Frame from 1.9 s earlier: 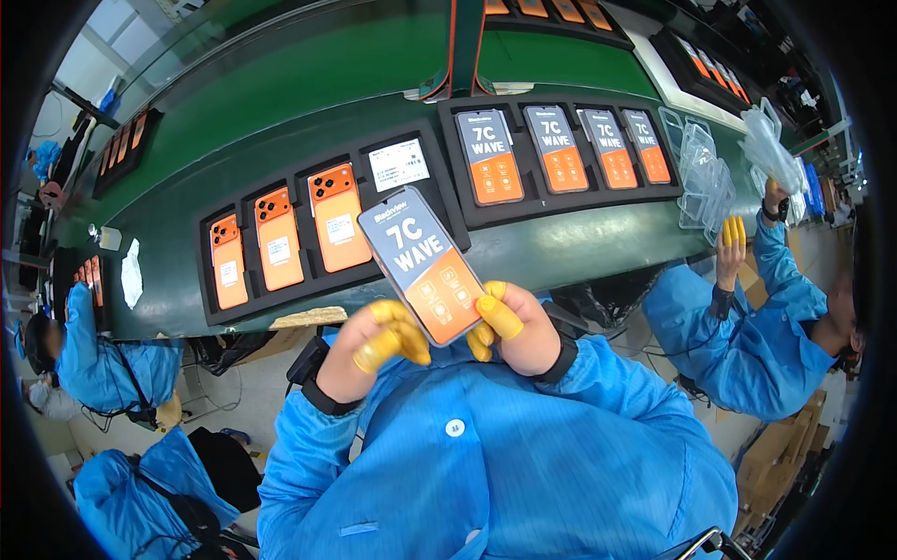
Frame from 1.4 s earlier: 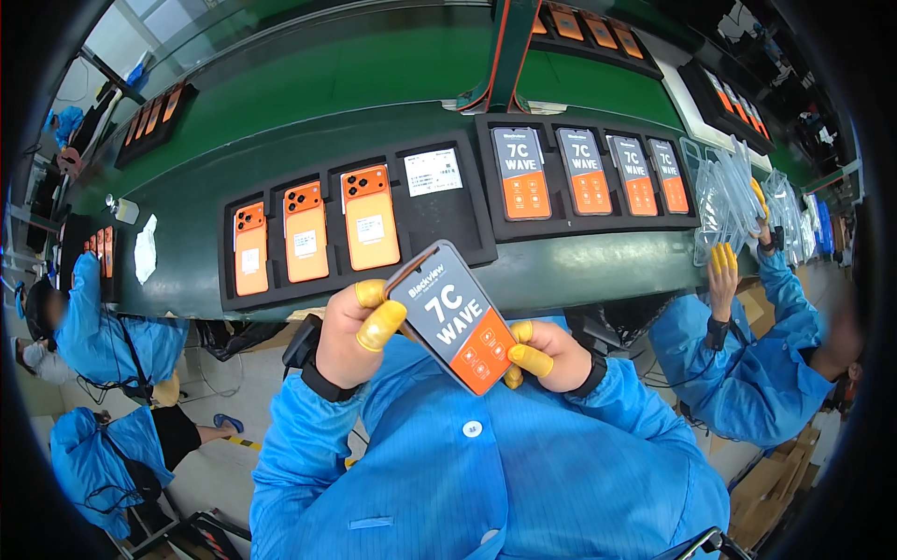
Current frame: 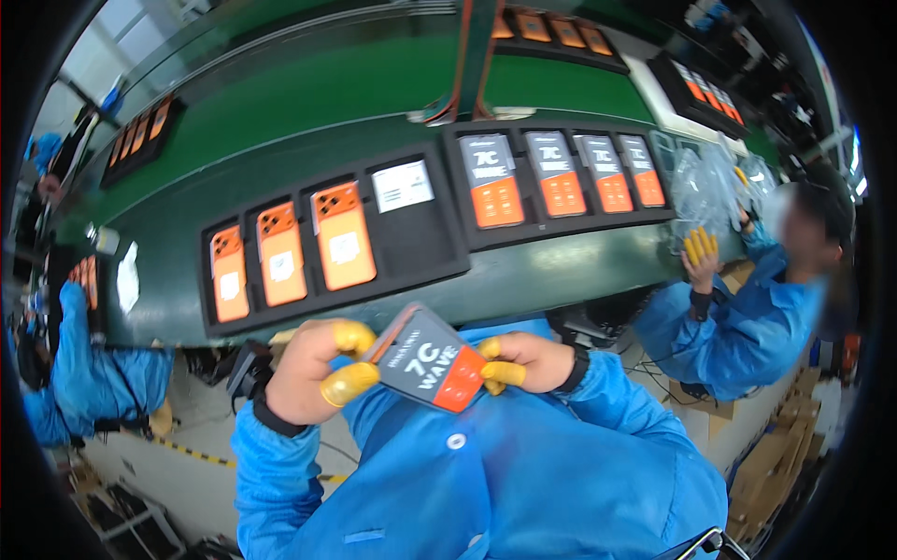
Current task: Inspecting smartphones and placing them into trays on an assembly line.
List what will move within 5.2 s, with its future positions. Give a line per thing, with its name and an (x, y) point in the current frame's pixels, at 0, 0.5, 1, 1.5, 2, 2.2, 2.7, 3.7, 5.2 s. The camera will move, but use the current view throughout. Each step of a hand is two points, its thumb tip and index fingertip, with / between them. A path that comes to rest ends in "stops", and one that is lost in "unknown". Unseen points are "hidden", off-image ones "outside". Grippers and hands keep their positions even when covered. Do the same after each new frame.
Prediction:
orange smartphone with 7C WAVE screen film: (425, 360) (407, 335) (366, 328) (348, 311) (344, 300) (363, 320) (407, 392) (288, 426) (205, 317)
black foam phone tray: (563, 179) (563, 179) (566, 184) (563, 185) (562, 180) (559, 173) (567, 162) stops
left hand: (379, 374)/(368, 363) (356, 313)/(365, 292) (326, 299)/(336, 287) (305, 286)/(313, 276) (295, 285)/(304, 264) (312, 316)/(315, 290) (358, 386)/(365, 370) (245, 421)/(260, 412) (160, 293)/(174, 283)
right hand: (483, 374)/(480, 381) (458, 358)/(450, 361) (539, 248)/(542, 220) (531, 251)/(520, 232) (524, 249)/(512, 227) (526, 241)/(517, 215) (513, 362)/(499, 361) (508, 388)/(508, 384) (506, 301)/(489, 284)

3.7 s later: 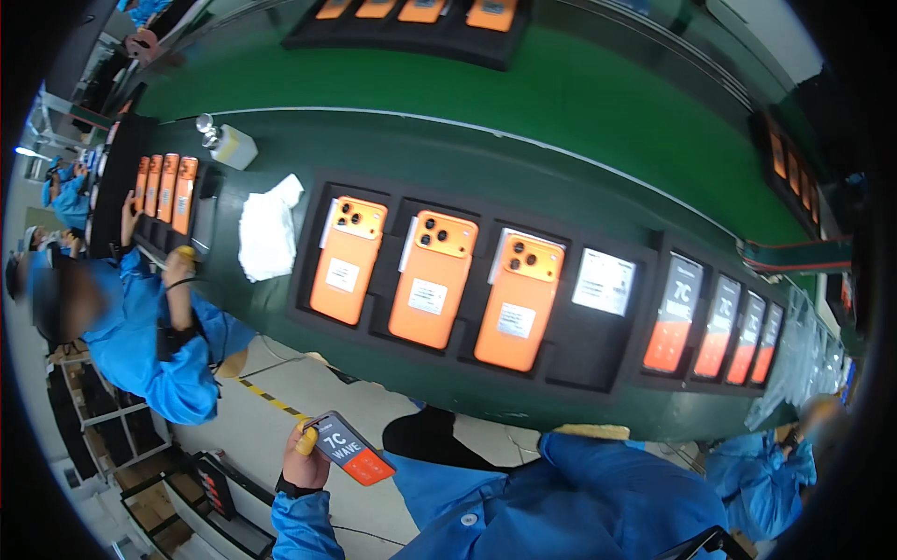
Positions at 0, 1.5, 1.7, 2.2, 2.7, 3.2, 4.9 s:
orange smartphone with 7C WAVE screen film: (349, 448) (304, 316) (305, 307) (289, 347) (335, 406) (606, 367) (660, 443)
orange smartphone with 7C WAVE screen film: (519, 301) (519, 301) (519, 301) (507, 371) (637, 415) (744, 337) (777, 353)
black foam phone tray: (476, 291) (476, 291) (476, 291) (481, 348) (607, 389) (727, 329) (746, 341)
left hand: (308, 430)/(324, 420) (258, 277)/(279, 268) (266, 262)/(285, 257) (261, 302)/(281, 300) (289, 367)/(318, 359) (600, 324)/(611, 317) (657, 434)/(657, 415)
right hand: (540, 458)/(541, 453) (609, 455)/(605, 432) (602, 394)/(610, 366) (581, 419)/(591, 393) (689, 434)/(709, 404) (769, 376)/(771, 369) (735, 420)/(752, 392)

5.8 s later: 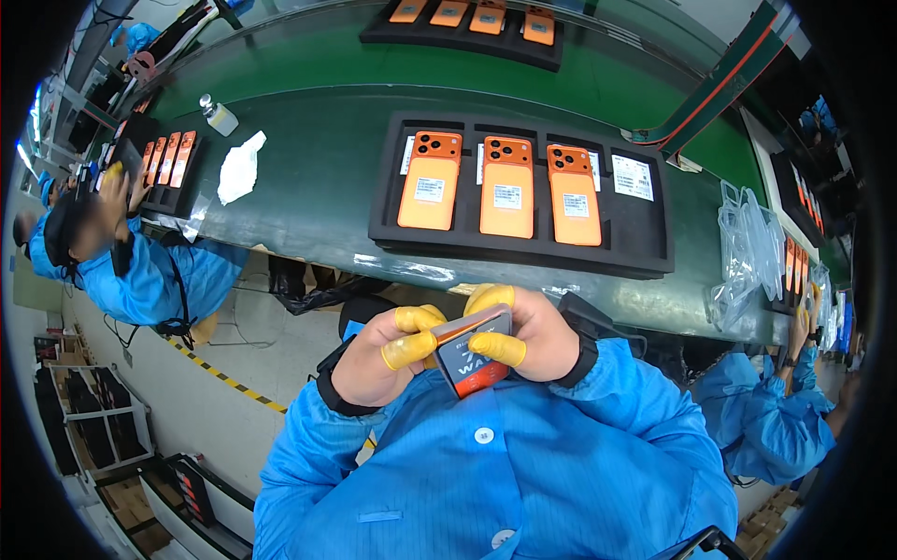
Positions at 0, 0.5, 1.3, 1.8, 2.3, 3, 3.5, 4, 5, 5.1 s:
left hand: (425, 337)/(445, 334) (451, 371)/(461, 320) (435, 367)/(450, 326) (421, 364)/(435, 314) (409, 363)/(427, 316) (414, 368)/(435, 328) (435, 362)/(430, 335) (434, 372)/(430, 335) (437, 358)/(438, 337) (437, 358)/(437, 337)
right hand: (476, 349)/(469, 326) (483, 343)/(475, 328) (468, 341)/(456, 333) (458, 344)/(453, 332) (455, 353)/(442, 334) (461, 355)/(449, 331) (451, 361)/(447, 332) (454, 358)/(447, 332) (456, 347)/(454, 327) (455, 346)/(454, 326)

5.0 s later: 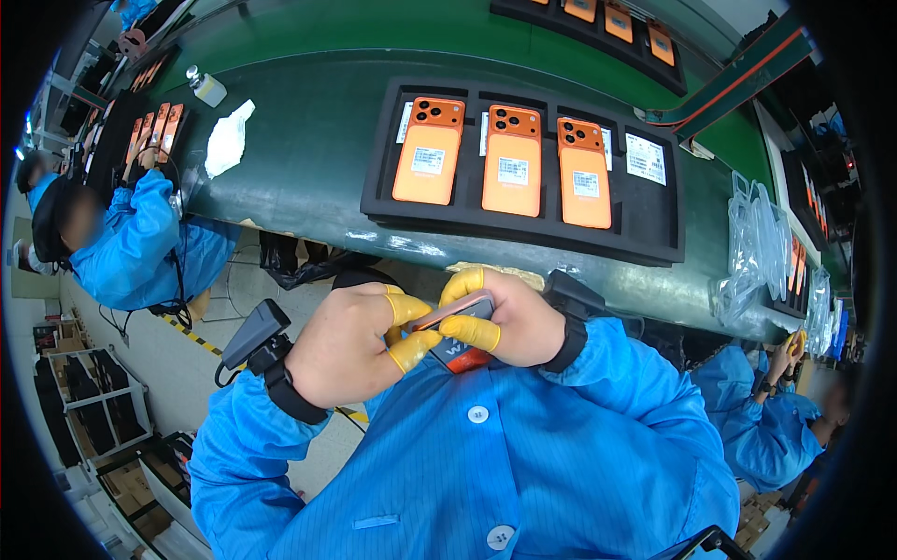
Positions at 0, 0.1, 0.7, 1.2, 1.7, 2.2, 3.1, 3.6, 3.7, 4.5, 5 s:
orange smartphone with 7C WAVE screen film: (458, 335) (458, 335) (462, 329) (475, 307) (481, 282) (530, 262) (659, 196) stops
clear plastic phone case: hidden hidden hidden hidden hidden hidden hidden hidden hidden (777, 241) (802, 241)
left hand: (427, 345)/(428, 322) (427, 345)/(428, 322) (421, 330)/(425, 298) (456, 320)/(457, 290) (457, 292)/(464, 269) (506, 344)/(506, 344) (533, 295)/(542, 291) (516, 297)/(527, 291) (516, 298)/(527, 292) (478, 297)/(482, 293) (497, 303)/(498, 299)
right hand: (447, 333)/(446, 311) (447, 332)/(445, 310) (447, 315)/(449, 296) (471, 262)/(458, 253) (506, 329)/(490, 317) (546, 309)/(527, 301) (660, 236)/(660, 222) (661, 231)/(668, 212) (644, 234)/(651, 211) (781, 276)/(784, 272) (780, 300)/(790, 294)

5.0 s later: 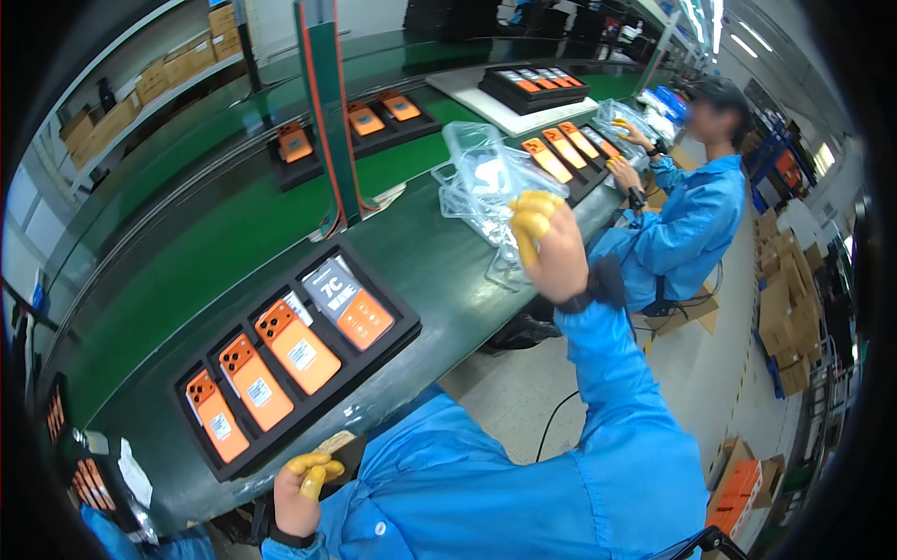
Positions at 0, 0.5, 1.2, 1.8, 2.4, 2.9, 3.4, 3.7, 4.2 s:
orange smartphone with 7C WAVE screen film: (297, 347) (297, 347) (297, 347) (297, 347) (293, 341) (291, 335) (321, 312) (297, 415) (295, 464)
clear plastic phone case: (488, 171) (298, 427) (336, 489) (274, 488) (277, 498) (282, 500) (274, 490) (279, 462) (300, 467)
left hand: (319, 468)/(325, 461) (272, 439)/(277, 414) (297, 500)/(356, 457) (241, 498)/(277, 457) (252, 508)/(277, 468) (255, 509)/(282, 471) (243, 495)/(268, 462) (247, 462)/(278, 426) (270, 464)/(296, 432)
right hand: (521, 232)/(520, 222) (393, 450)/(371, 443) (355, 446)/(340, 434) outside (298, 367)/(311, 334) (289, 352)/(306, 328) (327, 307)/(333, 301) (320, 402)/(301, 386) (326, 461)/(299, 430)

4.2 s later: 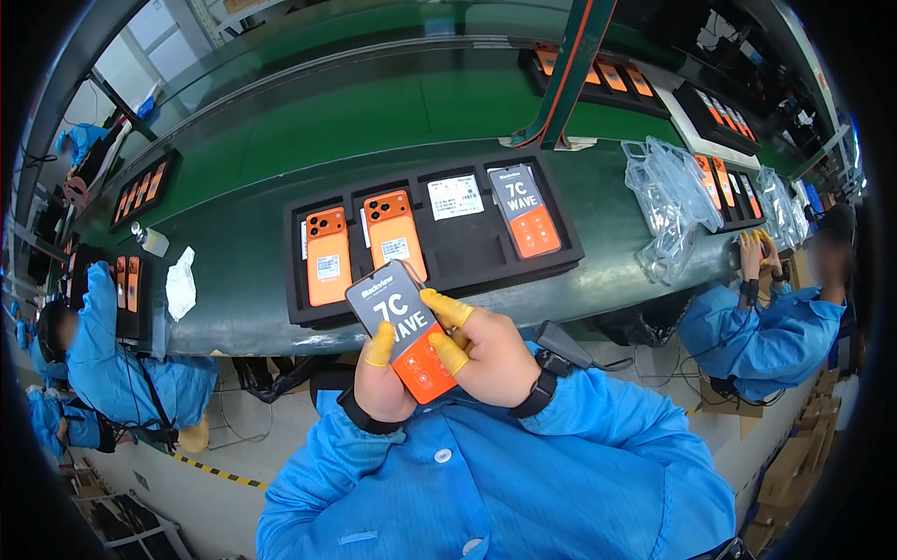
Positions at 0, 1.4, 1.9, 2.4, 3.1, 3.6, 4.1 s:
orange smartphone with 7C WAVE screen film: (405, 332) (432, 367) (437, 347) (406, 327) (398, 340) (398, 333) (420, 340)
clear plastic phone case: (408, 337) (439, 365) (438, 348) (406, 327) (397, 340) (397, 333) (419, 341)
left hand: (378, 321)/(420, 302) (418, 367)/(450, 357) (409, 346)/(441, 336) (387, 342)/(416, 330) (432, 379)/(447, 350) (433, 363)/(445, 347) (351, 351)/(384, 337)
right hand: (443, 341)/(432, 300) (457, 322)/(449, 307) (456, 317)/(442, 301) (455, 367)/(448, 374) (461, 370)/(458, 383) (459, 368)/(447, 370) (491, 344)/(483, 353)

